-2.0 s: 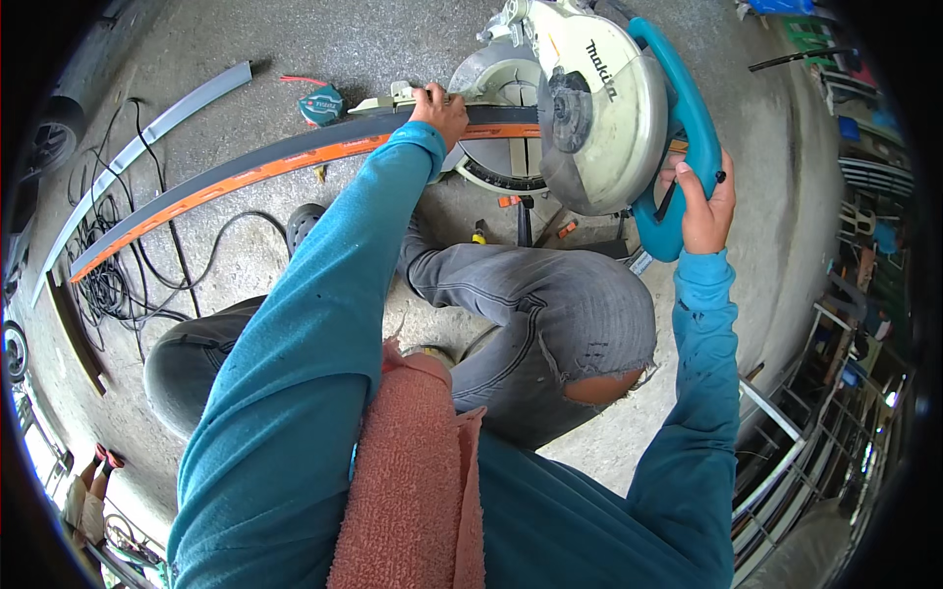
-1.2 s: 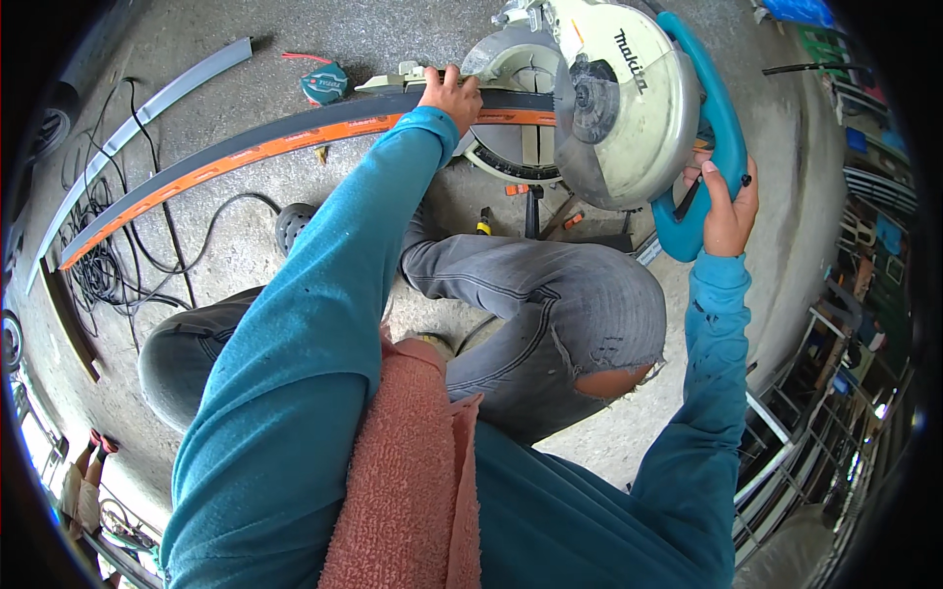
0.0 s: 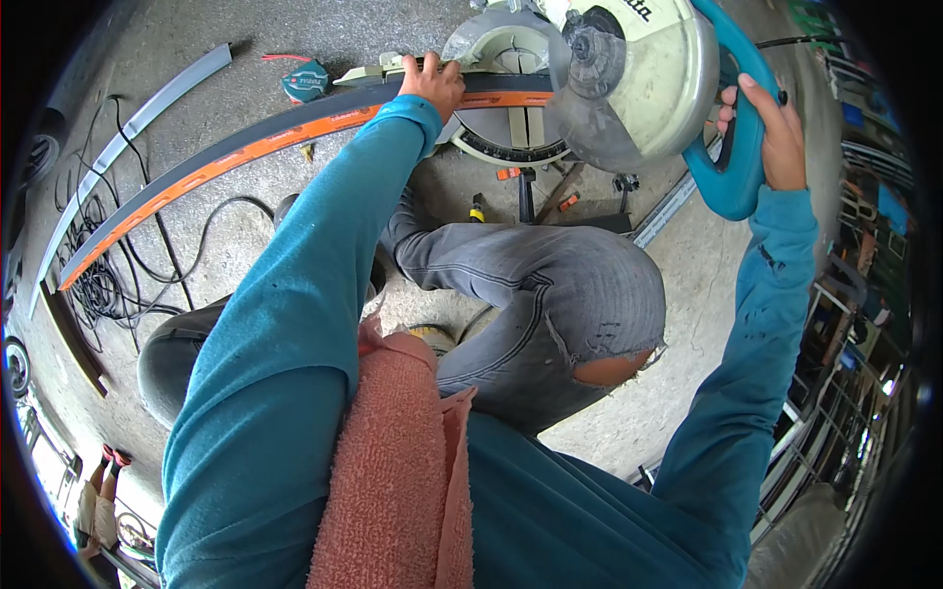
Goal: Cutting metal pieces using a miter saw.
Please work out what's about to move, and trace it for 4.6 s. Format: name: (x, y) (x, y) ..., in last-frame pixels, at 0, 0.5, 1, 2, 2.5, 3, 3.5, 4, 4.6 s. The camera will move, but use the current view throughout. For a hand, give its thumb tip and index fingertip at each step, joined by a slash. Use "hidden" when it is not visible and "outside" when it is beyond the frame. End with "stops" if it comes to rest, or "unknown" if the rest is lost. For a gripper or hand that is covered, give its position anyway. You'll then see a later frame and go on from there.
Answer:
Makita miter saw: (611, 77) (592, 39) stops
long dark metal profile with orange film: (317, 118) (332, 110) (318, 120) (308, 120) (311, 115) (319, 115) (330, 110) (322, 109) (333, 134)
left hand: (449, 98)/(455, 76) (443, 103)/(453, 74) (446, 101)/(451, 77) (446, 99)/(452, 74) (450, 95)/(455, 73) (451, 97)/(461, 72) (438, 94)/(445, 69) (439, 97)/(446, 72) (423, 118)/(432, 94)
right hand: (754, 78)/(730, 80) (669, 177)/(661, 171) (479, 211)/(481, 194) (460, 187)/(495, 164) (451, 192)/(469, 149) (470, 190)/(467, 175) (445, 177)/(445, 154) (436, 192)/(432, 148) (462, 217)/(463, 207)

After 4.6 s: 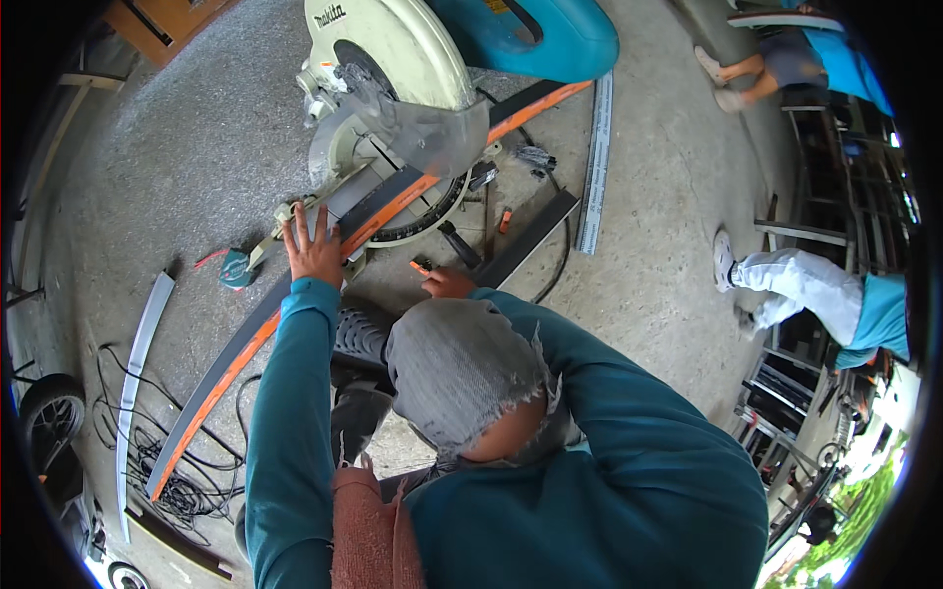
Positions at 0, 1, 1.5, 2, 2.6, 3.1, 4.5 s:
long dark metal profile with orange film: (280, 306) (296, 379) (348, 332) (353, 343) (355, 340) (333, 365) (330, 365)
long white metal tube: (781, 19) (781, 19) (781, 19) (781, 19) (781, 19) (781, 19) (557, 69)
left hand: (336, 250)/(330, 225) (356, 331)/(348, 325) (342, 346)/(317, 329) (352, 359)/(322, 338) (355, 357)/(322, 333) (356, 361)/(322, 331) (350, 361)/(328, 346)
right hand: (429, 298)/(425, 288) (526, 292)/(527, 286) (495, 301)/(495, 297) (490, 314)/(490, 310) (489, 313)/(488, 306) (576, 178)/(557, 190) (458, 138)/(457, 142)

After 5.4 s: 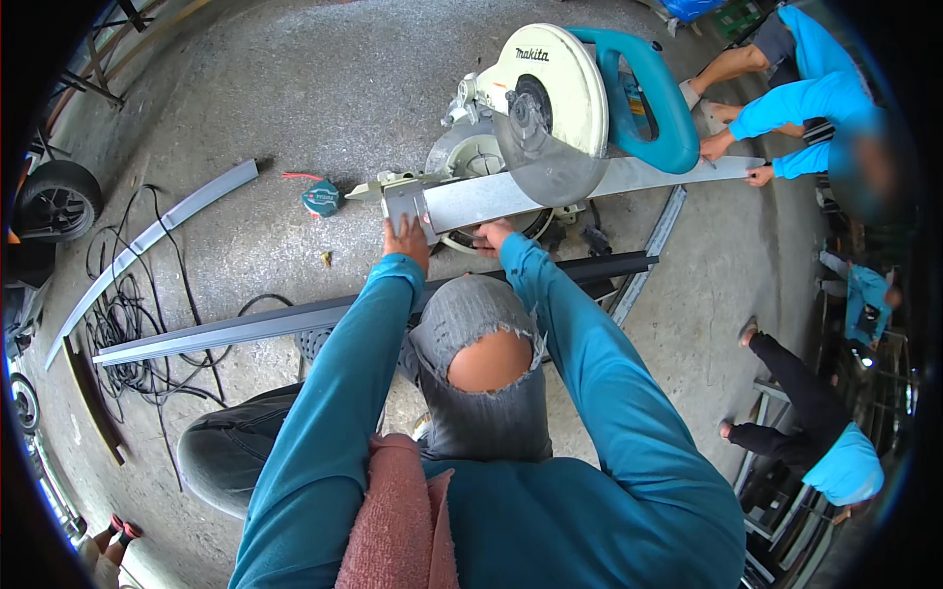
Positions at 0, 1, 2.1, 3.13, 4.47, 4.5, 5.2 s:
Makita miter saw: (538, 125) (538, 125) (538, 146) (525, 167) (516, 166) (516, 164) (506, 165)
long white metal tube: (611, 177) (621, 176) (690, 171) (649, 175) (643, 175) (644, 176) (849, 227)
left hand: (424, 260)/(425, 221) (440, 210)/(439, 232) (431, 207)/(432, 229) (425, 207)/(426, 229) stops
right hand: (478, 226)/(475, 223) (689, 157)/(678, 151) (637, 116)/(626, 137) (593, 205)/(604, 193) (572, 226)/(588, 222) (571, 226)/(587, 222) (565, 229)/(580, 223)

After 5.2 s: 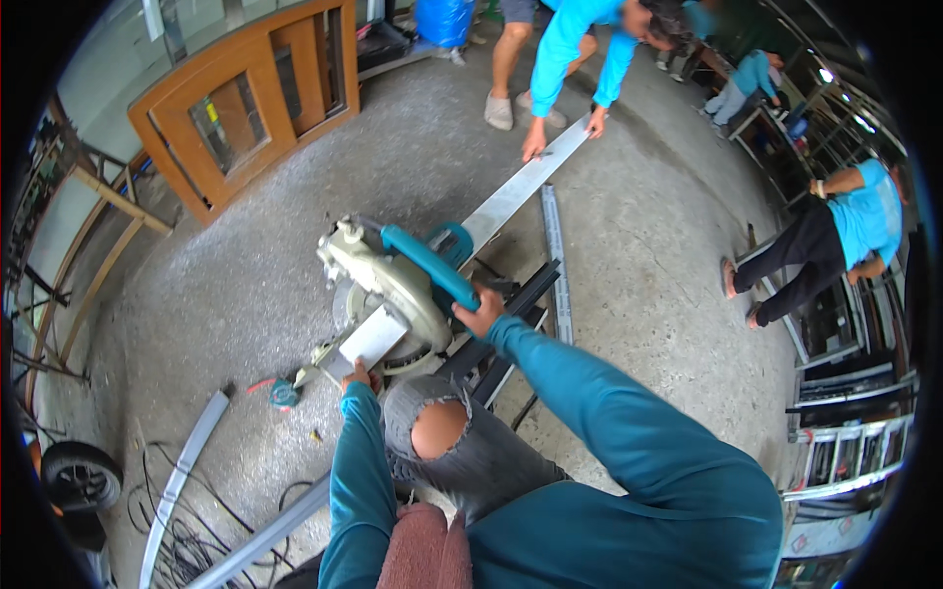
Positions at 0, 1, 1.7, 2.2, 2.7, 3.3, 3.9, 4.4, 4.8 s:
long dark metal profile with orange film: (317, 495) (317, 495) (355, 449) (362, 448) (343, 466) (419, 392) (392, 400) (362, 387) (362, 386)
short white metal tube piece: (374, 337) (308, 305) (689, 135) (711, 119) hidden hidden hidden hidden hidden
left hand: (356, 356)/(366, 370) (255, 369)/(277, 377) (328, 473)/(313, 472) (345, 472)/(329, 467) (355, 482)/(330, 455) (367, 483)/(346, 462) (370, 448)/(349, 431) (338, 437)/(321, 428) (330, 448)/(312, 435)
right hand: (455, 306)/(465, 291) (337, 292)/(346, 252) (707, 140)/(698, 146) (727, 130)/(720, 142) (730, 119)/(722, 115) (466, 367)/(465, 374) (482, 303)/(484, 300) (440, 331)/(445, 308) (428, 361)/(417, 332)

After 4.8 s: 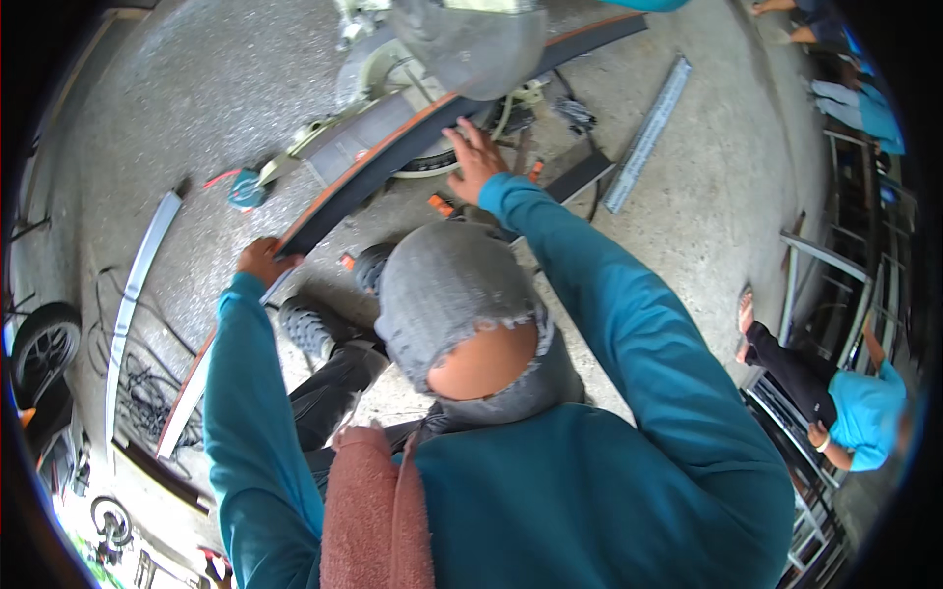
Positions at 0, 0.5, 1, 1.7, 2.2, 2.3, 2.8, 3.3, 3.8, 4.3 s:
long dark metal profile with orange film: (354, 187) (342, 203) (334, 203) (322, 218) (318, 221) (331, 209) (343, 201) (341, 203) (341, 203) (334, 191)
left hand: (297, 262)/(277, 242) (243, 333)/(232, 313) (226, 343)/(228, 317) (222, 332)/(229, 313) (229, 322)/(233, 312) (229, 320)/(233, 314) (208, 344)/(216, 330) (203, 335)/(209, 319) (282, 276)/(264, 246) (255, 261)/(258, 245)
right hand: (452, 172)/(449, 130) (474, 160)/(463, 118) (472, 157)/(453, 117) (473, 152)/(455, 113) (472, 156)/(455, 116) (470, 157)/(455, 117) (454, 181)/(441, 139) (459, 192)/(444, 149) (459, 184)/(445, 140) (478, 144)/(458, 100)

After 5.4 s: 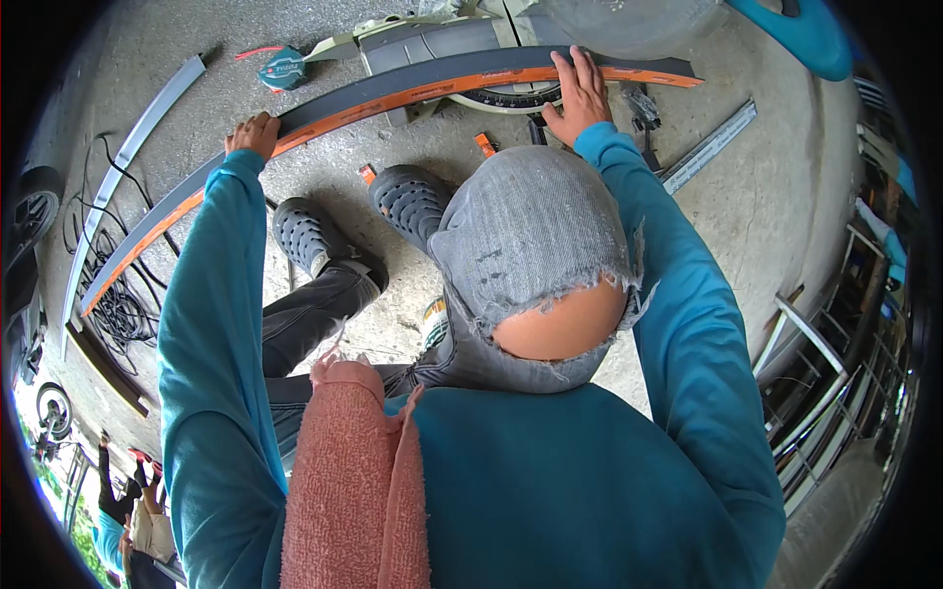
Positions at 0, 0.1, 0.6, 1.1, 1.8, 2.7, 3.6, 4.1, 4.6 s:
Makita miter saw: (553, 22) (553, 22) (553, 22) (553, 22) (553, 22) (553, 22) (553, 22) outside (580, 2)
long dark metal profile with orange film: (376, 94) (371, 96) (369, 102) (352, 107) (387, 75) (341, 81) (309, 97) (330, 89) hidden
left hand: (275, 125)/(273, 126) (274, 123)/(272, 124) (287, 126)/(270, 127) (287, 125)/(268, 129) (349, 99)/(309, 82) (412, 50)/(425, 33) (422, 51)/(423, 38) (438, 59)/(431, 39) unknown
right hand: (550, 98)/(558, 52) (550, 101)/(558, 54) (534, 123)/(536, 71) (454, 148)/(415, 108) (547, 97)/(560, 42) (564, 82)/(585, 42) unknown

